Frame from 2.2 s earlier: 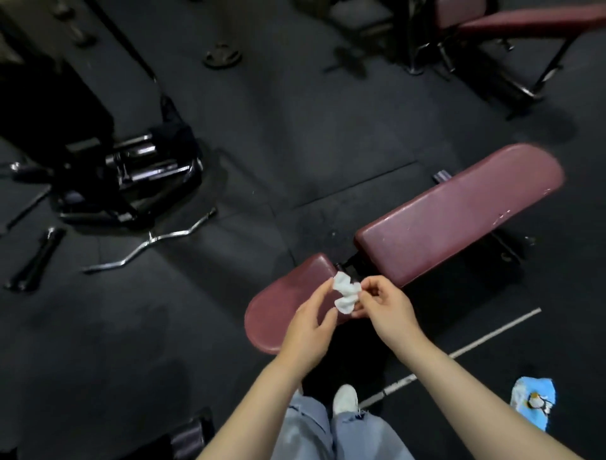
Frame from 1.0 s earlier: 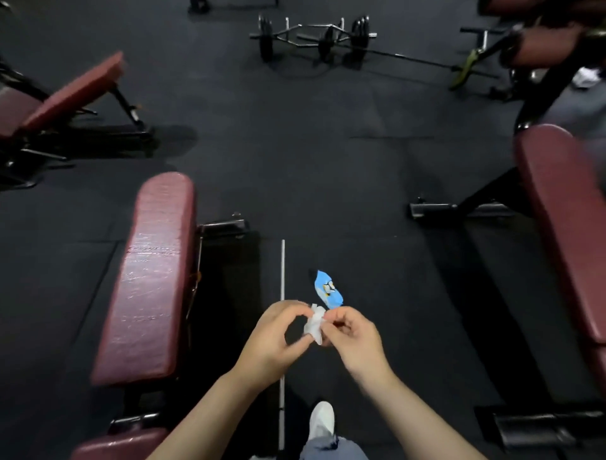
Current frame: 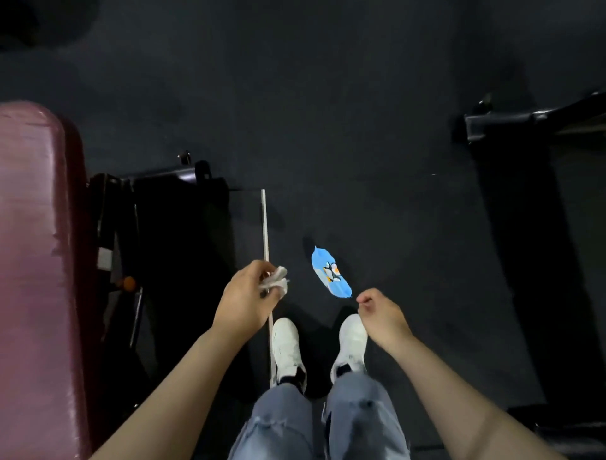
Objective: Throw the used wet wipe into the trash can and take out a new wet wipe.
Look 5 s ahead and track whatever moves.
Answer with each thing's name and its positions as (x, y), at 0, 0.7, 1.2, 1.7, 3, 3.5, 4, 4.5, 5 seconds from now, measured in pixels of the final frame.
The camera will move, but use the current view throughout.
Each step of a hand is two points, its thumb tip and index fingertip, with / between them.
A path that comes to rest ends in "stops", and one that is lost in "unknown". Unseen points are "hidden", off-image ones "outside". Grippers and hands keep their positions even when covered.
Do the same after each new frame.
crumpled white wet wipe: (276, 281) (297, 270) (312, 202) outside outside outside outside outside outside
blue penguin wet wipe pack: (330, 272) (326, 270) (360, 218) outside outside outside outside outside outside
left hand: (281, 288)/(275, 276) (298, 273)/(299, 267) (315, 208)/(314, 200) outside outside outside outside outside outside
right hand: (366, 306)/(357, 301) (339, 273)/(340, 272) (380, 218)/(380, 222) outside outside outside outside outside outside

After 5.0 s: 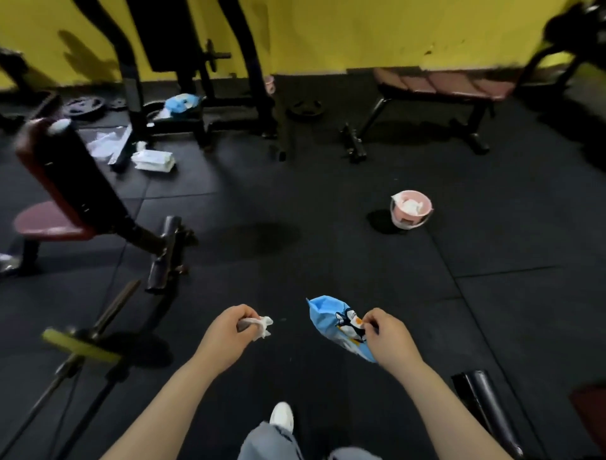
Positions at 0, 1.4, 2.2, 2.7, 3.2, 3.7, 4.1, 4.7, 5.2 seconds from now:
crumpled white wet wipe: (259, 326) (450, 133) hidden hidden hidden hidden hidden hidden hidden
blue penguin wet wipe pack: (343, 326) (507, 149) (545, 139) outside outside outside outside outside outside
left hand: (256, 327)/(258, 327) (447, 133)/(451, 134) (494, 138)/(496, 141) outside outside outside outside outside outside
right hand: (368, 323)/(364, 328) (524, 153)/(521, 152) (562, 145)/(559, 141) outside outside outside outside outside outside

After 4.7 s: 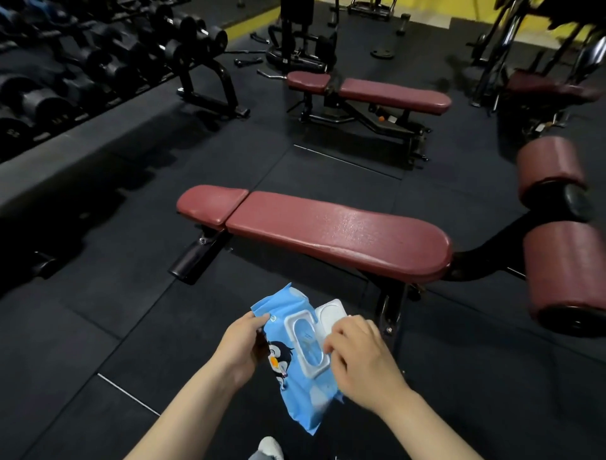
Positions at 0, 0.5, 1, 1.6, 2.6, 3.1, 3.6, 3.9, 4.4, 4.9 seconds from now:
blue penguin wet wipe pack: (298, 356) (306, 356) (296, 348) (303, 362) (314, 363) (317, 360) (321, 362) (326, 357) (319, 352) (309, 347)
left hand: (276, 322)/(284, 312) (282, 319)/(292, 313) (272, 317)/(285, 312) (280, 328)/(294, 325) (321, 348)/(311, 329) (314, 349)/(316, 318) (323, 349)/(313, 320) (341, 354)/(322, 315) (331, 346)/(316, 309) (311, 338)/(303, 309)
right hand: (340, 352)/(330, 351) (315, 342)/(313, 331) (307, 343)/(305, 330) (321, 373)/(324, 369) (328, 353)/(330, 364) (339, 355)/(336, 364) (336, 360)/(338, 362) (339, 351)/(337, 354) (330, 351)/(334, 364) (339, 357)/(339, 359)

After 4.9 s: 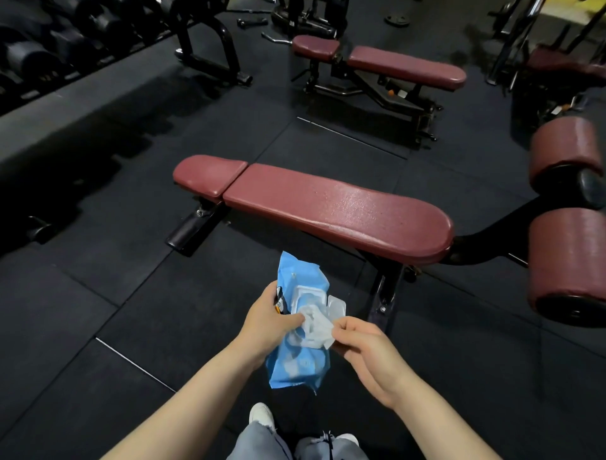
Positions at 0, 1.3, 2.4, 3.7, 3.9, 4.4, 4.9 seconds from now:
blue penguin wet wipe pack: (300, 324) (273, 322) (296, 329) (291, 331) (291, 331) (289, 331) (284, 330)
flat white wet wipe: (316, 326) (328, 365) (310, 316) (308, 310) (309, 312) (304, 314) (320, 307)
left hand: (303, 315)/(296, 286) (276, 312)/(266, 293) (305, 302)/(300, 293) (290, 295)/(292, 290) (291, 294)/(293, 292) (297, 312)/(289, 293) (294, 313)/(286, 295)
right hand: (330, 336)/(329, 338) (344, 335)/(349, 344) (328, 303)/(323, 308) (323, 317)/(326, 321) (320, 324)/(329, 328) (320, 324)/(326, 331) (366, 295)/(355, 297)

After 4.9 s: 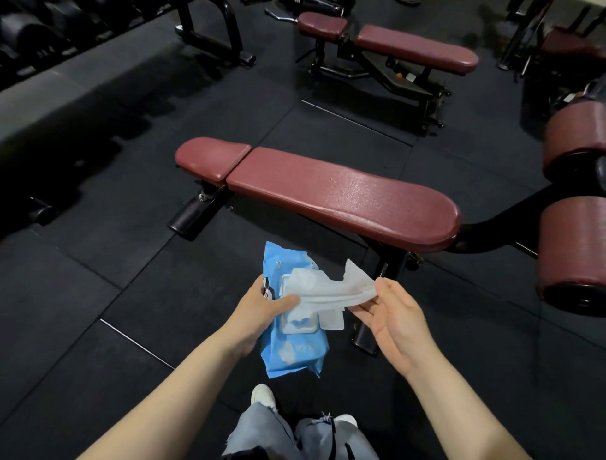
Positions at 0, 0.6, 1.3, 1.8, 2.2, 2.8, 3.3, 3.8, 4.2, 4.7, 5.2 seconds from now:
blue penguin wet wipe pack: (293, 313) (297, 307) (305, 307) (306, 306) (311, 309) (288, 308) (234, 364) (234, 364) (234, 364) (234, 364) hidden
flat white wet wipe: (329, 291) (352, 357) (362, 359) (362, 379) (396, 357) (342, 348) (312, 331) (324, 318) (368, 315) (456, 350) (527, 391)
left hand: (302, 297)/(294, 278) (303, 288)/(296, 274) (304, 285)/(305, 283) (313, 310)/(302, 290) (301, 291)/(315, 294) (278, 309)/(279, 304) (240, 332)/(234, 314) (321, 309)/(316, 317) (368, 273)/(373, 288) (444, 313)/(441, 324) (494, 361)/(506, 355)
right hand: (376, 280)/(364, 282) (335, 305)/(327, 310) (341, 304)/(327, 305) (336, 311)/(332, 286) (313, 328)/(322, 284) (323, 308)/(331, 297) (313, 320)/(303, 295) (341, 297)/(338, 279) (394, 318)/(386, 316) (505, 361)/(508, 346) (557, 419)/(557, 399)

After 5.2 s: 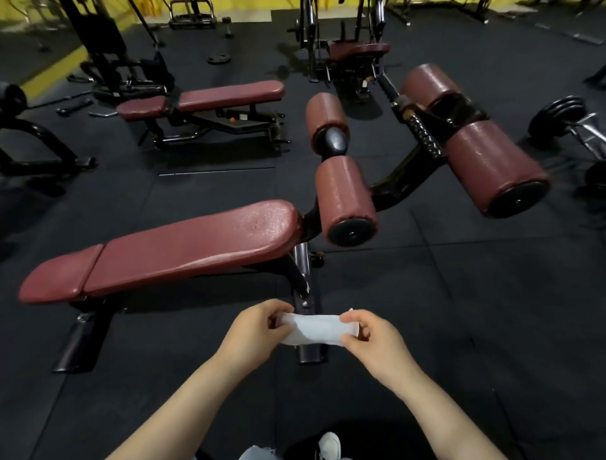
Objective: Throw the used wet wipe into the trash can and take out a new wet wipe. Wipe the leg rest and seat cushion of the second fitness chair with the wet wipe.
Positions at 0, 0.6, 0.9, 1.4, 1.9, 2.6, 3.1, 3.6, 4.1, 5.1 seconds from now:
flat white wet wipe: (318, 329) (370, 316) (386, 312) (397, 282) (442, 273) (583, 179) (511, 136) (495, 129) (504, 136) (508, 149)
left hand: (288, 322)/(295, 311) (344, 285)/(343, 298) (362, 280)/(364, 286) (395, 302)/(408, 284) (400, 248)/(417, 237) (494, 176)/(515, 157) (487, 155)/(505, 137) (505, 137)/(517, 124) (514, 145)/(522, 136) (486, 148)/(477, 157)
right hand: (346, 336)/(337, 322) (397, 327)/(383, 313) (406, 315)/(396, 322) (408, 271)/(380, 277) (450, 275)/(440, 261) (588, 182)/(578, 170) (514, 143)/(503, 128) (506, 139)/(495, 123) (516, 143)/(504, 129) (524, 149)/(507, 144)

